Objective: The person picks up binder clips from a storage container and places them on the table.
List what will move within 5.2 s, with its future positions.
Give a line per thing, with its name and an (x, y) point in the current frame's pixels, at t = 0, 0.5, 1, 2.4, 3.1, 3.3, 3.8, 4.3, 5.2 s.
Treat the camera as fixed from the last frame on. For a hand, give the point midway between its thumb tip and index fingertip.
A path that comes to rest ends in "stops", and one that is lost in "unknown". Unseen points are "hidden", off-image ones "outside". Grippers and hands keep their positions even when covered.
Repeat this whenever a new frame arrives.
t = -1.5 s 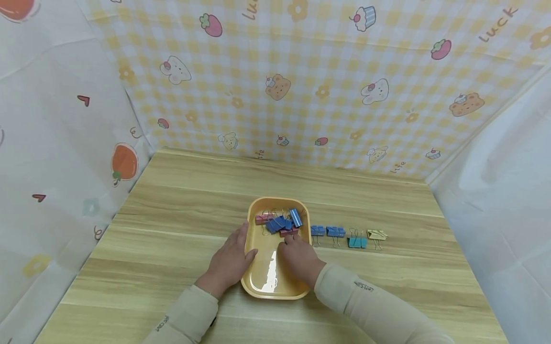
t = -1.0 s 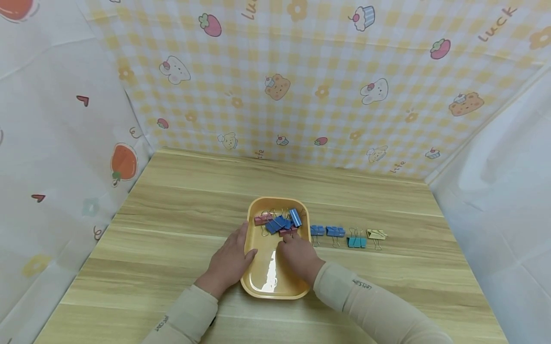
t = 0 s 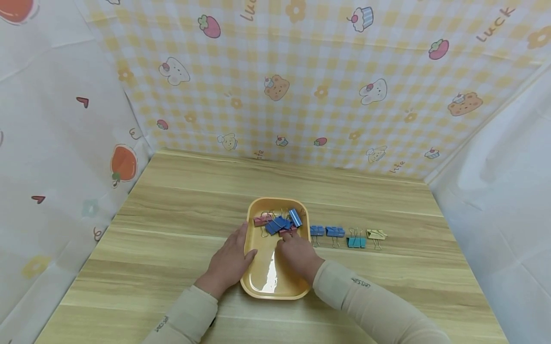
teal binder clip: hidden hidden (281, 254) (286, 240) (312, 225) (320, 222) (340, 215) (356, 212) (380, 215)
right hand: (281, 253) (278, 253) (276, 255) (278, 240) (302, 223) (312, 219) (334, 213) (352, 210) (379, 215)

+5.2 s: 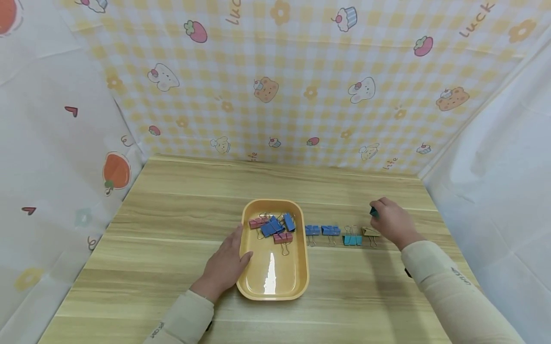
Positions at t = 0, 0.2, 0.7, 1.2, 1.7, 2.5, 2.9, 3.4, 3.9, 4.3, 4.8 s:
teal binder clip: (374, 212) (378, 214) (387, 220) (391, 227) (389, 231) (386, 233) (386, 233) (386, 233) (388, 233) (394, 233) (394, 233)
right hand: (372, 212) (376, 214) (385, 221) (388, 229) (387, 235) (385, 237) (385, 236) (383, 235) (387, 230) (388, 214) (367, 202)

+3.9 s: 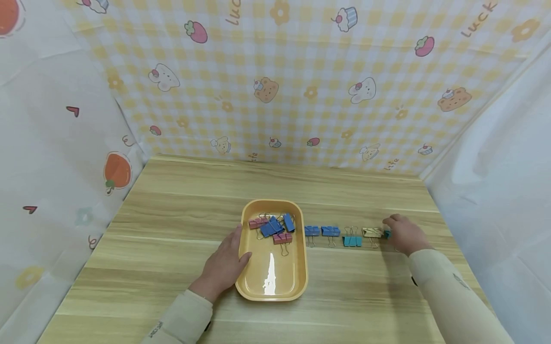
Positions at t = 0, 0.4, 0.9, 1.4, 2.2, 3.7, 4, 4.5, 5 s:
right hand: (388, 232) (389, 215) (367, 203) (339, 203) (298, 212) (263, 230) stops

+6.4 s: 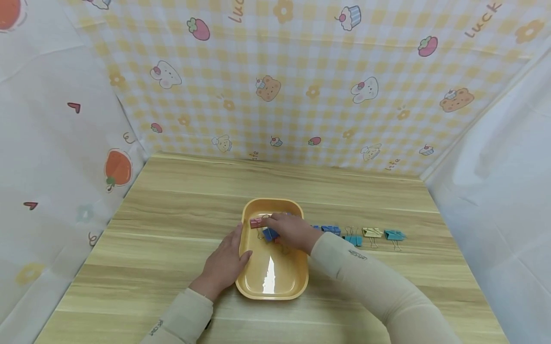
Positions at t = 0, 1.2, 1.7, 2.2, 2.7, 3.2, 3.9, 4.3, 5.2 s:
large blue binder clip: (270, 234) (285, 227) (299, 225) (315, 231) (319, 238) (321, 248) (321, 257) (318, 262) (317, 267)
right hand: (263, 235) (280, 227) (296, 225) (310, 230) (315, 238) (316, 247) (316, 257) (311, 261) (311, 267)

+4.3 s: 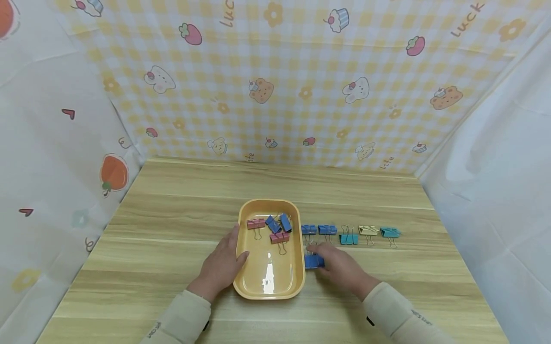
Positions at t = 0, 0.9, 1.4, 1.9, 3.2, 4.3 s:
right hand: (308, 260) (307, 266) (308, 269) (308, 268) (312, 253) (284, 225)

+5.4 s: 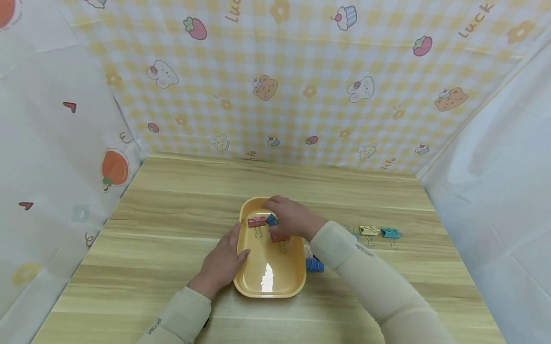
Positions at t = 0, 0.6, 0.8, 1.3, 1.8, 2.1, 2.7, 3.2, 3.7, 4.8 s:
right hand: (261, 219) (251, 218) (250, 219) (244, 219) (246, 224) (247, 225) (249, 227) (247, 221) (245, 222) (249, 228)

